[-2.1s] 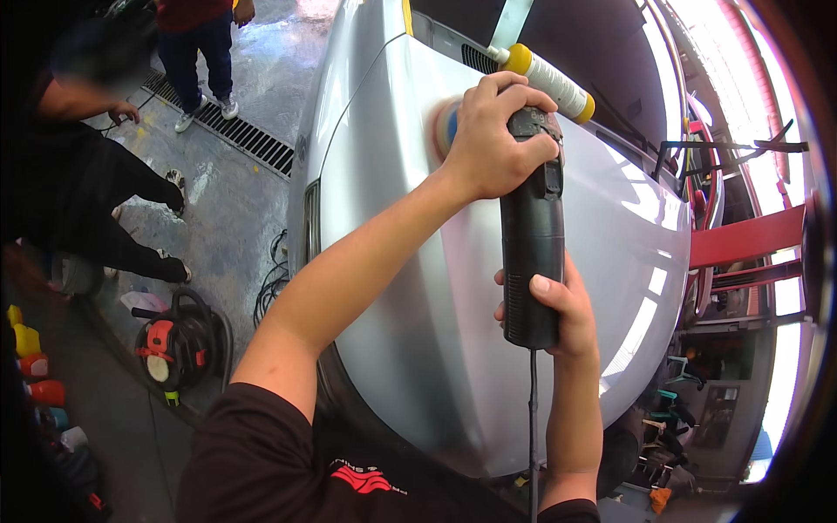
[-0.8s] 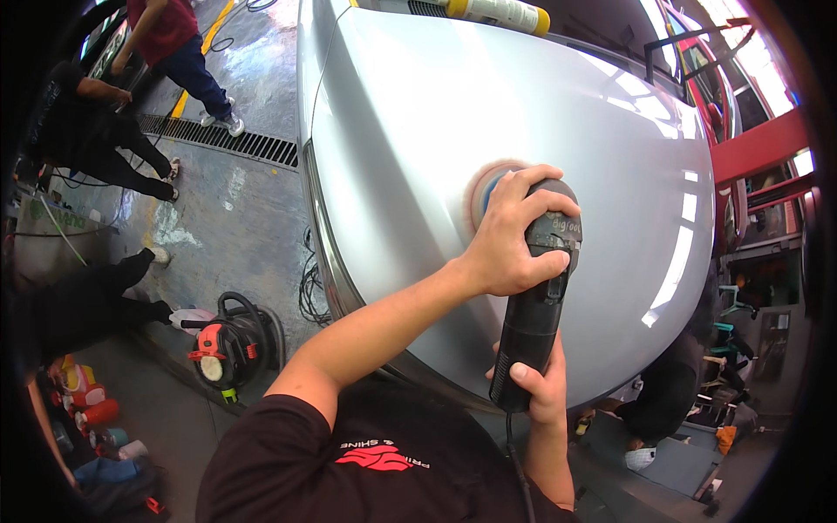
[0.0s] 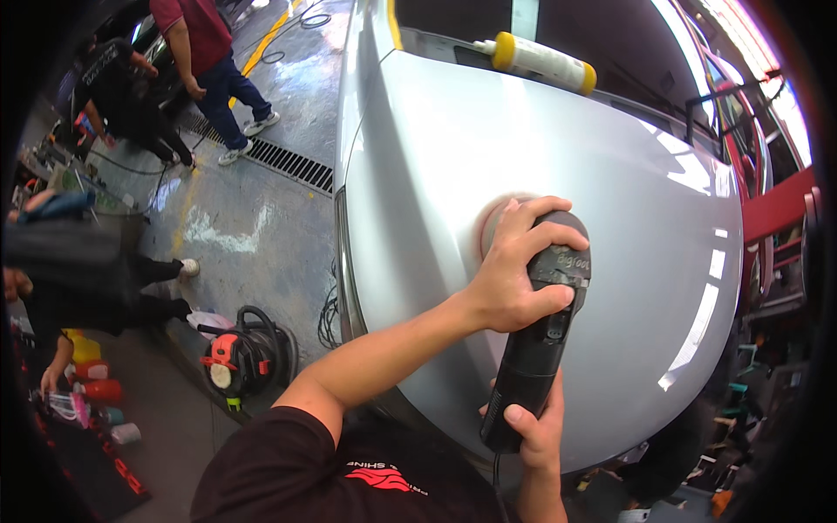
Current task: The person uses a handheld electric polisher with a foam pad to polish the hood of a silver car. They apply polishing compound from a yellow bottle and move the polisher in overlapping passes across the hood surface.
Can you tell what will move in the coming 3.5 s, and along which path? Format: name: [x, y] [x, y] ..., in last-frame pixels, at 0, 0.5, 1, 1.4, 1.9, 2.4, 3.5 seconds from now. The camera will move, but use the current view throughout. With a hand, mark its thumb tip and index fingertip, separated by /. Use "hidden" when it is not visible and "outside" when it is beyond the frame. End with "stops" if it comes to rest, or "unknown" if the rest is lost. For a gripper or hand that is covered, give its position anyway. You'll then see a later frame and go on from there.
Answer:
black electric polisher: [543, 311] [526, 187] [511, 123] [503, 108] [533, 198] [551, 348] [557, 380]
left hand: [562, 297]/[572, 245] [539, 133]/[536, 101] [512, 55]/[505, 39] [500, 40]/[497, 30] [534, 136]/[530, 107] [573, 325]/[582, 280] [580, 347]/[589, 308]
right hand: [507, 406]/[532, 345] [535, 254]/[522, 243] [536, 149]/[510, 164] [524, 127]/[500, 143] [545, 260]/[532, 239] [531, 426]/[542, 377] [530, 453]/[546, 393]

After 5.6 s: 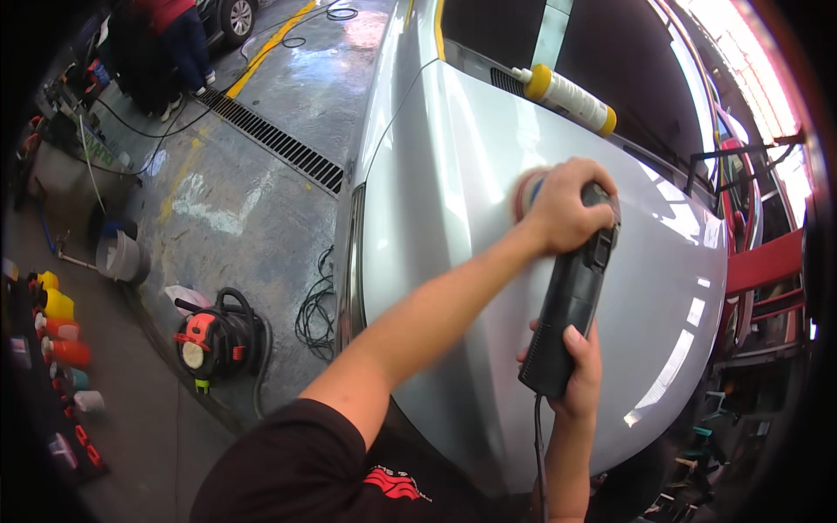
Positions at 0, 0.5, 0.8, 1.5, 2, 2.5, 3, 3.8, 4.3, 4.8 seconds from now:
black electric polisher: [581, 268] [536, 146] [565, 158] [515, 149] [611, 202] [631, 235] [527, 203] [619, 311] [566, 264] [545, 261]
left hand: [606, 220]/[607, 196] [545, 73]/[547, 64] [572, 87]/[571, 78] [518, 74]/[524, 65] [627, 139]/[626, 131] [655, 179]/[656, 172] [526, 116]/[539, 101] [657, 272]/[657, 254] [596, 206]/[595, 174] [567, 201]/[564, 164]
right hand: [570, 330]/[562, 303] [546, 179]/[541, 147] [579, 182]/[570, 157] [527, 176]/[529, 151] [628, 222]/[616, 199] [644, 258]/[631, 237] [537, 244]/[546, 209] [618, 356]/[607, 332] [572, 315]/[560, 291] [540, 320]/[551, 270]

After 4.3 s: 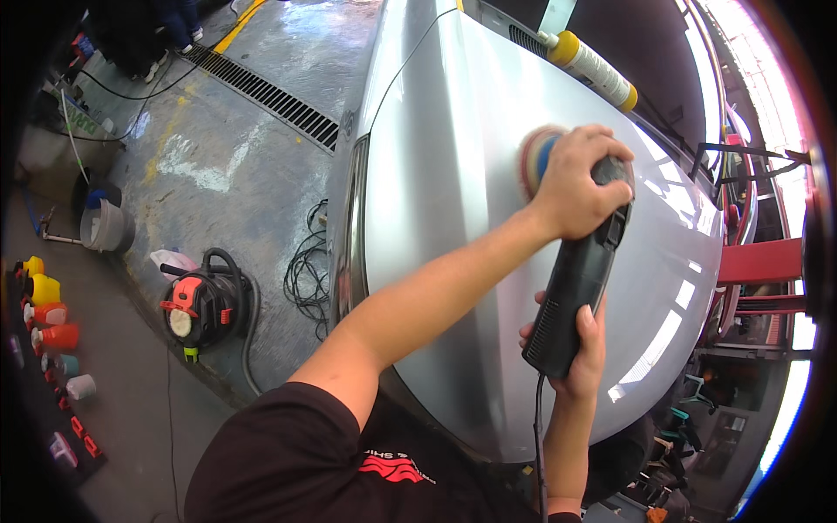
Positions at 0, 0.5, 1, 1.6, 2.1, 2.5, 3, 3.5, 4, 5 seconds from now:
black electric polisher: [586, 248] [567, 245] [566, 383] [557, 434] [549, 425] [563, 358] [562, 304] [539, 446] [537, 469] [555, 410]
yellow and white compound bottle: [594, 71] [594, 71] [594, 71] [594, 71] [594, 71] [594, 71] hidden hidden hidden [620, 80]
left hand: [622, 192]/[623, 159] [596, 184]/[594, 144] [580, 357]/[589, 304] [556, 442]/[560, 388] [549, 432]/[551, 379] [580, 318]/[579, 259] [594, 243]/[587, 179] [563, 437]/[586, 402] [562, 471]/[586, 441] [607, 93]/[616, 72]
right hand: [590, 304]/[575, 275] [561, 310]/[568, 253] [541, 449]/[562, 381] [541, 493]/[552, 433] [533, 486]/[547, 425] [550, 426]/[564, 356] [562, 356]/[539, 329] [554, 459]/[517, 441] [541, 486]/[522, 464] [507, 457]/[519, 434]

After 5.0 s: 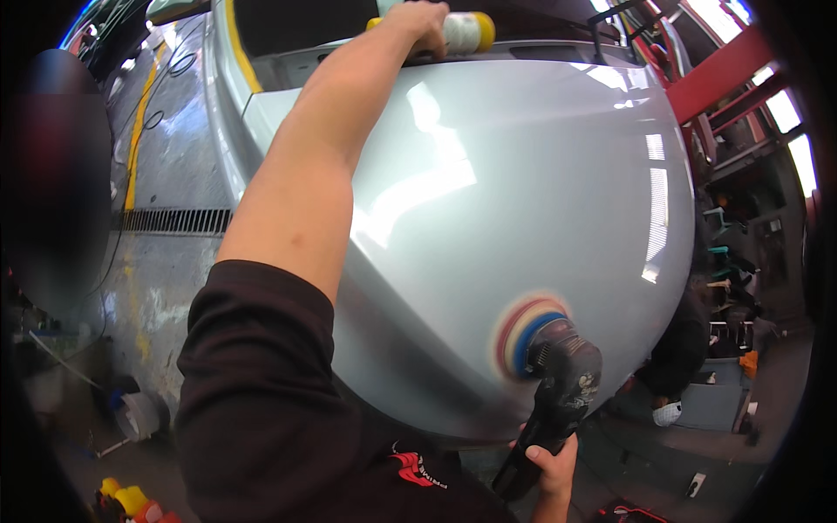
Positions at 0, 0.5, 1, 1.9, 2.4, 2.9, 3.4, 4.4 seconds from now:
black electric polisher: [560, 382] [556, 381] [562, 434] [570, 453] [565, 440] [562, 423] [557, 400] [546, 352]
yellow and white compound bottle: [438, 33] [72, 131] [241, 343] [279, 305] [235, 265] [205, 155] [382, 9] [324, 56]
right hand: [529, 449]/[539, 414] [533, 441]/[539, 407] [550, 470]/[546, 443] [553, 493]/[549, 465] [551, 485]/[544, 457] [540, 474]/[537, 442] [530, 464]/[538, 425] [526, 444]/[529, 410]

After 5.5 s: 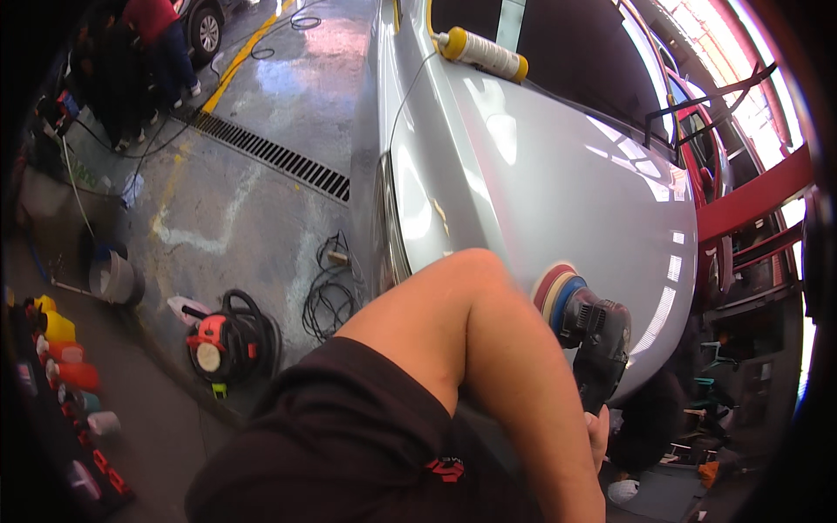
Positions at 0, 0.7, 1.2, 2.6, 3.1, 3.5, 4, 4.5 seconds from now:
black electric polisher: [595, 340] [521, 361] [459, 216] [499, 359] [510, 392] [455, 253] [415, 133] [435, 185]
yellow and white compound bottle: [485, 55] [485, 55] [485, 55] [485, 55] [485, 55] [485, 55] [485, 55] [506, 67]
left hand: outside [531, 422]/[544, 403] [448, 191]/[460, 168] [495, 374]/[509, 348] [506, 411]/[523, 385] [441, 244]/[458, 221] [384, 97]/[409, 95] [483, 66]/[500, 53]
right hand: [584, 420]/[575, 395] [514, 438]/[552, 395] [441, 282]/[485, 237] [461, 423]/[513, 384] [480, 439]/[524, 405] [430, 324]/[486, 278] [397, 191]/[448, 150] [411, 240]/[464, 201]

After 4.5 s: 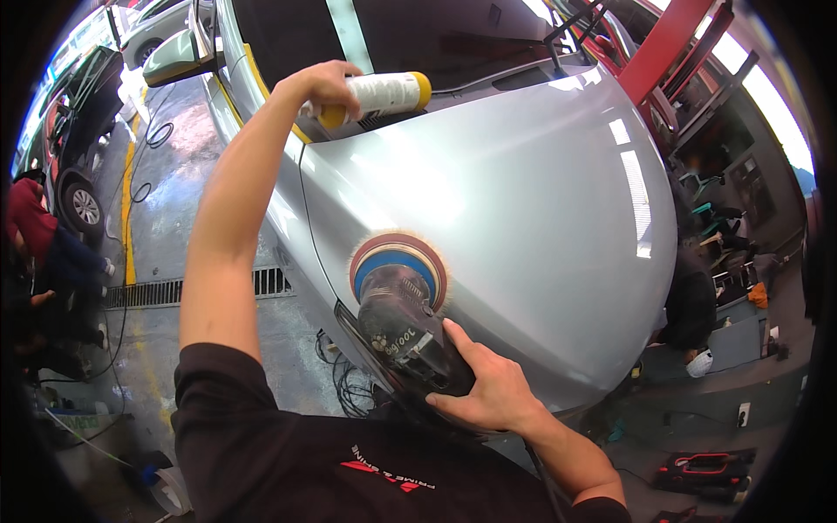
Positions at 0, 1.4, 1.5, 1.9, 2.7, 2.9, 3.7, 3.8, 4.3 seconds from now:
black electric polisher: [408, 324] [364, 304] [408, 328] [538, 408] [581, 410] [619, 391] [617, 384] [615, 381] [635, 368]
left hand: [351, 116]/[358, 81] [310, 278]/[325, 261] [367, 308]/[374, 293] [555, 417]/[553, 407] unknown
right hand: [431, 399]/[446, 318] [397, 365]/[392, 282] [430, 392]/[434, 310] [538, 457]/[559, 396] [578, 447]/[583, 416] [631, 429]/[617, 409] [634, 403]/[630, 370] [634, 409]/[627, 375] [651, 399]/[648, 367]

